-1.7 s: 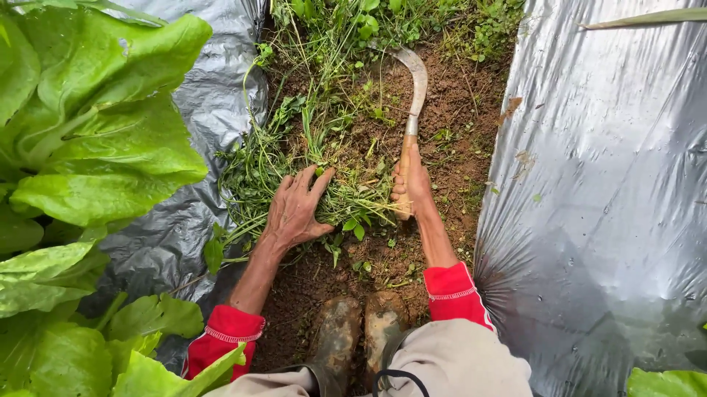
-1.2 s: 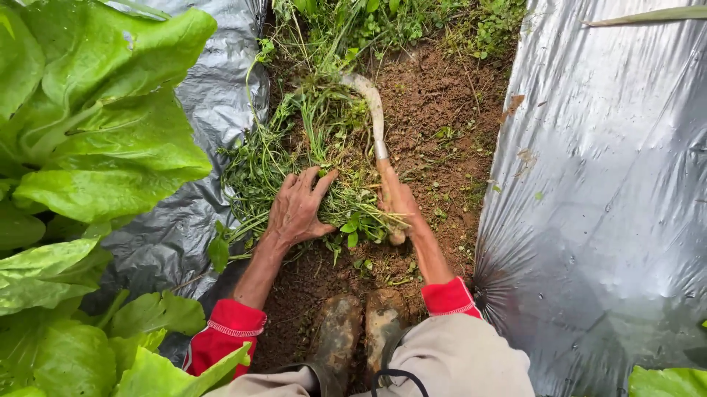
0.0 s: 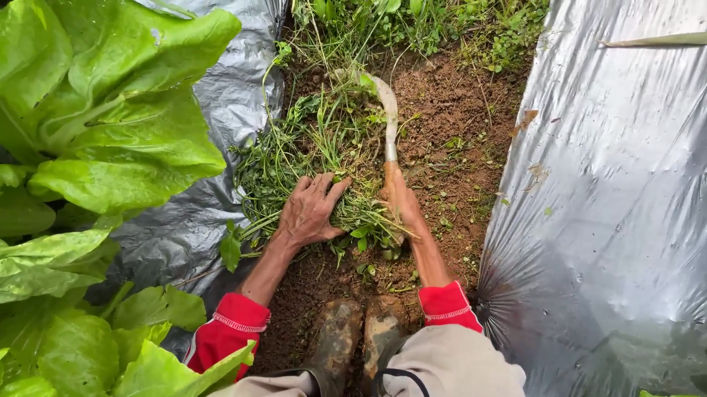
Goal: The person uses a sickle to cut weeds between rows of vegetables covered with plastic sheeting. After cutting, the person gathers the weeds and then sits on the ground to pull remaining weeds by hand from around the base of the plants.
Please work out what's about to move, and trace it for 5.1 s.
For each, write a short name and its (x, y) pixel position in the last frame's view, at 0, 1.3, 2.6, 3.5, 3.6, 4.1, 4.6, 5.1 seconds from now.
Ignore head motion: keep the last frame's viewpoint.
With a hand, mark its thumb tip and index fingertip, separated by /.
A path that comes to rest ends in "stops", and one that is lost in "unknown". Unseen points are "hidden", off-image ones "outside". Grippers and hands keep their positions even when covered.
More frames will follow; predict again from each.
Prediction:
sickle with wooden handle: (391, 151) (367, 124) (392, 127) (372, 150) (378, 137) (391, 134) (391, 182) (413, 211)
left hand: (342, 229)/(348, 180) (343, 232)/(346, 185) (341, 226)/(350, 185) (333, 225)/(351, 191) (342, 226)/(351, 188) (352, 231)/(349, 187) (343, 227)/(348, 188) (349, 247)/(356, 190)
right hand: (401, 169)/(384, 194) (371, 138)/(361, 153) (398, 145)/(377, 167) (378, 175)/(367, 197) (384, 161)/(371, 177) (395, 154)/(376, 180) (397, 203)/(390, 233) (420, 233)/(409, 263)

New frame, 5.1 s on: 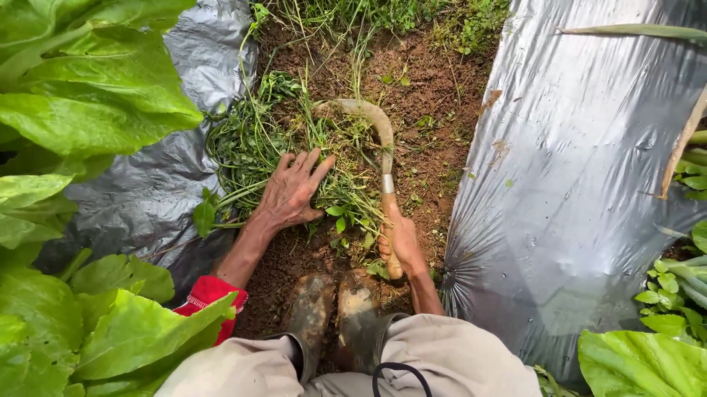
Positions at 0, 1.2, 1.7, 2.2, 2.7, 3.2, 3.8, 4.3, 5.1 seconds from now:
sickle with wooden handle: (388, 183) (398, 183) (437, 167) (425, 160) (437, 157) (442, 164) (419, 172) (429, 172) (421, 206)
pile of cut grass and weeds: (293, 149) (316, 157) (330, 164) (333, 161) (333, 161) (336, 160) (340, 157) (339, 158) (363, 143)
left hand: (326, 217)/(333, 159) (315, 189)/(356, 181) (340, 209)/(274, 179) (352, 201)/(277, 173) (366, 213)/(291, 186) (367, 216)/(292, 185) (365, 217)/(292, 186) (370, 217)/(294, 187) (369, 154)/(297, 112)
right hand: (394, 205)/(383, 234) (396, 216)/(402, 224) (417, 195)/(414, 207) (402, 200)/(403, 206) (412, 191)/(415, 198) (409, 193)/(410, 198) (398, 209)/(399, 211) (405, 207)/(407, 212) (414, 260)/(414, 260)

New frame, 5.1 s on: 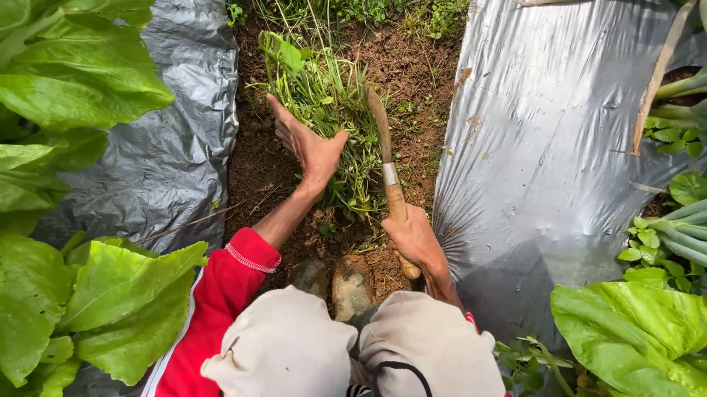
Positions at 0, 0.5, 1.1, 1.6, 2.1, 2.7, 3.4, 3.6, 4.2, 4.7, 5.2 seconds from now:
sickle with wooden handle: (390, 173) (391, 130) (418, 95) (386, 100) (370, 50) stops
pile of cut grass and weeds: (329, 116) (338, 73) (304, 9) stops
bunch of broad-leaved weeds: hidden hidden (633, 268) (633, 268) (633, 268) (633, 268) (633, 268) (633, 268) (644, 264) (649, 266) (672, 269)
left hand: (341, 132)/(266, 93) (341, 91)/(285, 67) (346, 52)/outside (415, 89)/(408, 55) (578, 166)/(605, 160) (698, 293)/outside outside outside outside outside outside
right hand: (388, 226)/(387, 227) (398, 175)/(400, 174) (403, 114)/(411, 111) (444, 116)/(440, 119) (586, 143)/(600, 137) (688, 168)/(665, 171) (683, 311)/(669, 282) outside (643, 272)/(637, 283) (694, 289)/(665, 281) (688, 278)/(678, 256)

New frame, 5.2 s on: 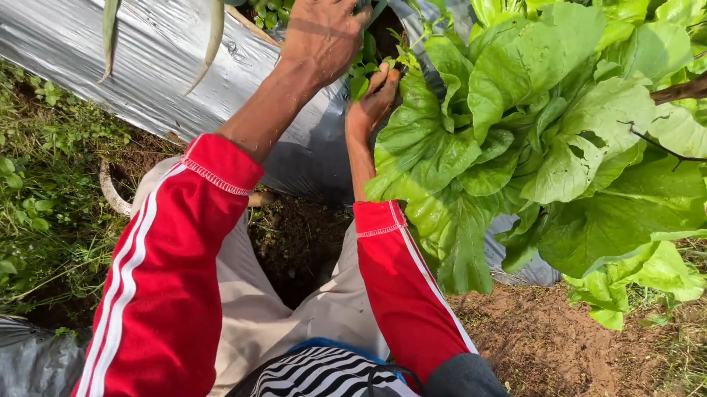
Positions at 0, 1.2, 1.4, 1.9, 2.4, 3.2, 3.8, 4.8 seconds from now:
bunch of broad-leaved weeds: (392, 61) (394, 77) (399, 78) (406, 75) (403, 76) (403, 69) (416, 78) (210, 136)
left hand: (353, 26)/(362, 17) (351, 40)/(358, 13) (349, 43)/(360, 15) (349, 40)/(359, 13) (347, 42)/(359, 17) (353, 33)/(366, 6) (350, 34)/(374, 11) (137, 74)/(164, 62)
right hand: (392, 75)/(374, 74) (366, 83)/(379, 90) (373, 87)/(389, 96) (368, 82)/(390, 87) (365, 81)/(371, 77) (374, 76)/(396, 76) (389, 90)/(397, 80) (202, 171)/(219, 150)

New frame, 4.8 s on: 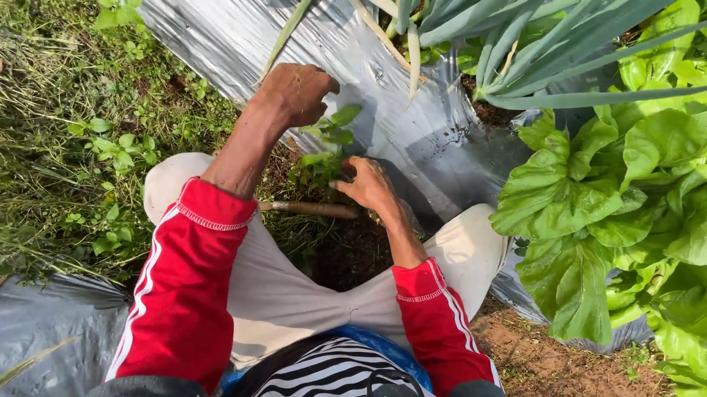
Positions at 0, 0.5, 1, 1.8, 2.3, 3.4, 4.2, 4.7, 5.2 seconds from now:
small round-leaved weed clump: hidden hidden (429, 51) (444, 47) (447, 43) (394, 114) hidden hidden hidden
left hand: (314, 93)/(334, 86) (421, 13)/(454, 20) (414, 24)/(453, 4) (414, 22)/(453, 3) (418, 16)/outside (361, 73)/(392, 71) (245, 85)/(257, 61) outside outside
right hand: (331, 184)/(343, 167) (423, 67)/(443, 49) (430, 70)/(437, 50) (436, 57)/(439, 67) (433, 46)/(457, 39) (383, 120)/(391, 125) (309, 95)/(304, 84) outside outside

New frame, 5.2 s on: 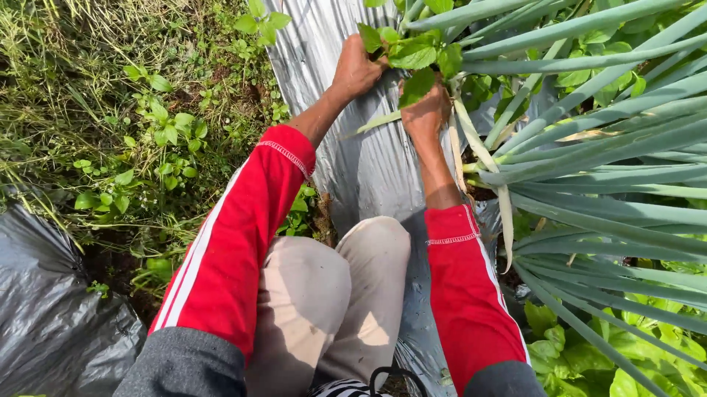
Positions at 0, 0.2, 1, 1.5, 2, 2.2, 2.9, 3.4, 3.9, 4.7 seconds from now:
tall weed with large serrated leaves: (414, 57) (419, 69) (446, 77) (450, 85) (436, 76) (450, 65) (443, 66) (461, 63) (351, 109) (264, 69)
left hand: (388, 55)/(390, 57) (392, 64)/(396, 58) (385, 70)/(393, 39) (385, 73)/(400, 46) (385, 70)/(397, 40) (388, 67)/(395, 40) (389, 72)/(395, 46) (390, 73)/(399, 48) (340, 69)/(362, 47) (412, 9)/outside
right hand: (412, 86)/(423, 73) (406, 75)/(411, 86) (400, 64)/(408, 50) (411, 63)/(415, 54) (428, 74)/(414, 50) (409, 64)/(405, 56) (424, 79)/(424, 75) (419, 95)/(424, 84) (354, 184)/(365, 171) (411, 17)/(413, 59)

